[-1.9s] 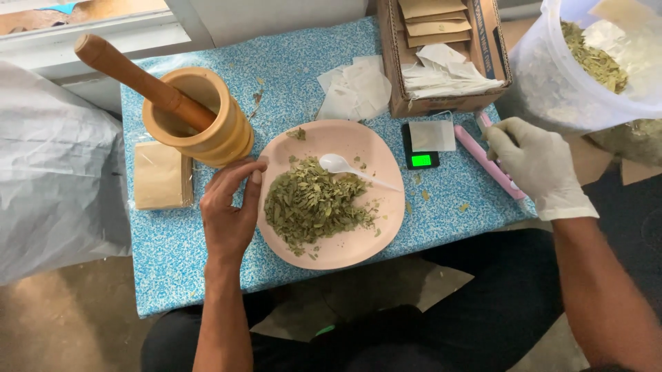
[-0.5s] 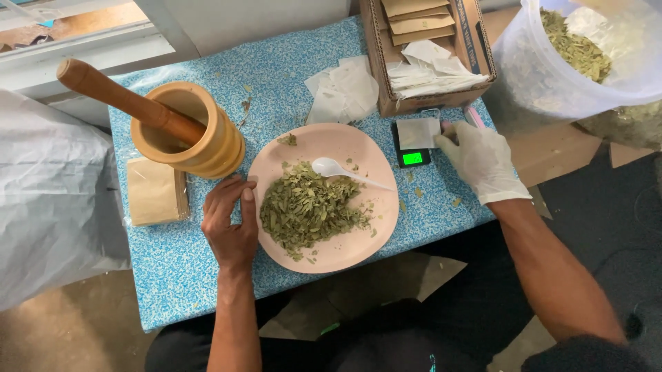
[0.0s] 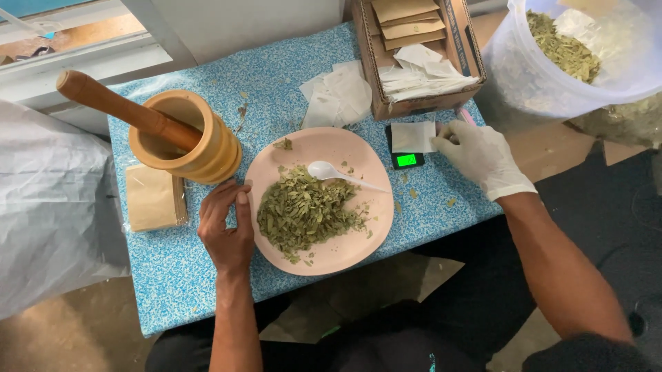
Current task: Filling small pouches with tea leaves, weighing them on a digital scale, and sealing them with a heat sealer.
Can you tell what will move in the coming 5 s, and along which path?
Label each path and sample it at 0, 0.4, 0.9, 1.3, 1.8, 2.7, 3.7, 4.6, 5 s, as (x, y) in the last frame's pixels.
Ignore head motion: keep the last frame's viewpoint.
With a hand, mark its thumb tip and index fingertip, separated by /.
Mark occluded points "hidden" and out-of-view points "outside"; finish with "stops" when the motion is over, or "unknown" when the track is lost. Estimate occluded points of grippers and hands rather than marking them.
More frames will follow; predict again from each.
white filled tea pouch: (413, 137) (413, 137) (413, 137) (413, 137) (401, 149) (315, 167) (295, 168) (311, 166) (313, 171)
pink handheld heat sealer: (468, 124) (468, 124) (468, 124) (468, 124) (468, 124) (468, 124) (416, 195) (346, 174) (326, 163)
left hand: (238, 191)/(248, 187) (240, 191)/(248, 188) (238, 192)/(248, 187) (235, 192)/(245, 187) (357, 216)/(346, 174) (310, 190)/(323, 175) (308, 190)/(296, 186) (313, 188)/(318, 180) (308, 184)/(310, 172)
right hand: (436, 140)/(441, 143) (439, 131)/(446, 138) (434, 135)/(439, 139) (421, 141)/(427, 147) (413, 148)/(413, 156) (461, 152)/(500, 141) (428, 204)/(412, 175) (354, 189)/(361, 157) (337, 172)/(342, 142)

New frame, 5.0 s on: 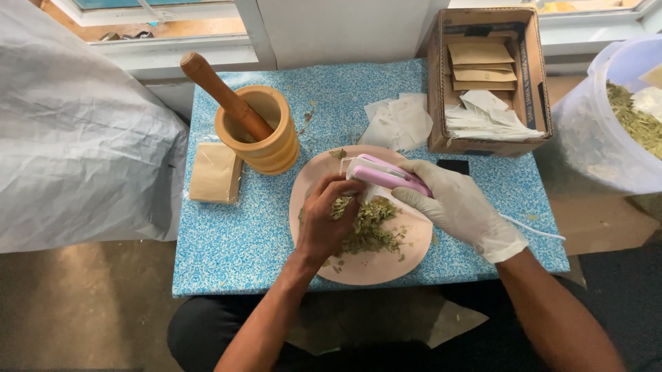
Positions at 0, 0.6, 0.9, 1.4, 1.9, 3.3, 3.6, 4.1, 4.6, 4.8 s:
white filled tea pouch: (365, 184) (369, 191) (373, 194) (374, 196) (370, 201) stops
pink handheld heat sealer: (389, 177) (389, 172) (401, 170) (397, 173) (395, 179) (385, 181) (380, 180) (369, 185) (374, 187) (375, 187)
left hand: (357, 194)/(363, 184) (361, 197)/(371, 186) (362, 200)/(373, 191) (364, 205)/(375, 196) (363, 197)/(362, 176) (375, 198)/(365, 195) (376, 199)/(362, 195) (369, 197)/(367, 192) stops
right hand: (390, 190)/(398, 164) (389, 192)/(395, 171) (394, 191)/(399, 173) (395, 192)/(397, 173) (392, 198)/(386, 180) (390, 189)/(378, 184) (386, 194)/(377, 180) (396, 196)/(381, 179) (399, 201)/(394, 181) (399, 201)/(394, 181)

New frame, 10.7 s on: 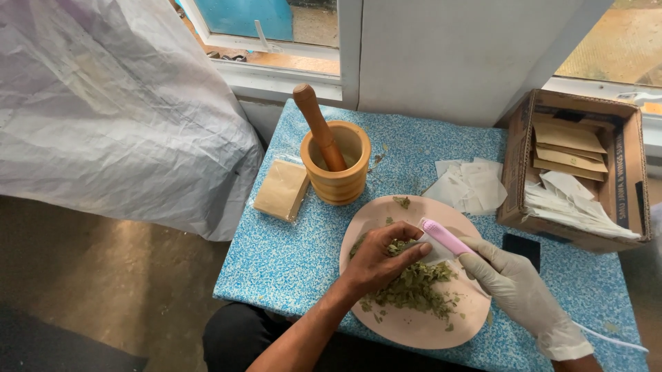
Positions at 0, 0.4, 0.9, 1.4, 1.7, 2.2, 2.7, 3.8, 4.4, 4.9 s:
right hand: (462, 253)/(444, 237) (459, 250)/(445, 237) (461, 249)/(445, 231) (461, 250)/(445, 231) (459, 249)/(441, 228) (459, 251)/(448, 230) (450, 253)/(458, 226) (454, 251)/(457, 227) (453, 251)/(453, 228) (455, 252)/(451, 230)

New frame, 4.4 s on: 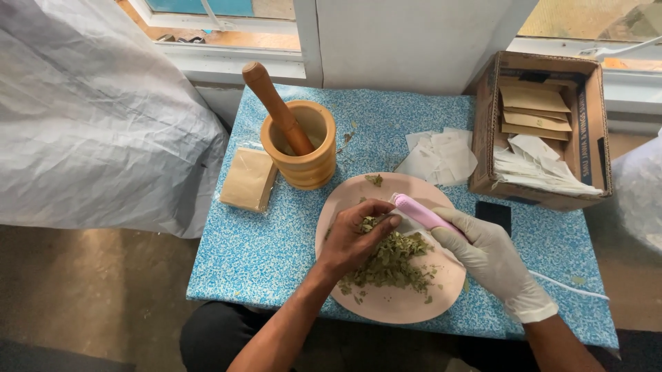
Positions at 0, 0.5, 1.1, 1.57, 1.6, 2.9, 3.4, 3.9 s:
white filled tea pouch: (409, 224) (409, 224) (412, 226) (405, 211) (405, 211) (390, 203) stops
pink handheld heat sealer: (427, 217) (427, 217) (427, 219) (453, 214) (455, 215) (548, 236) stops
left hand: (401, 219)/(397, 211) (401, 219)/(397, 210) (403, 219)/(400, 214) (394, 217)/(396, 212) (392, 217)/(396, 211) (377, 211)/(381, 203) stops
right hand: (428, 226)/(427, 203) (430, 226)/(425, 204) (432, 228)/(424, 211) (459, 228)/(446, 207) (462, 228)/(448, 207) (537, 249)/(560, 240) (535, 248)/(563, 253) (545, 245)/(563, 241)

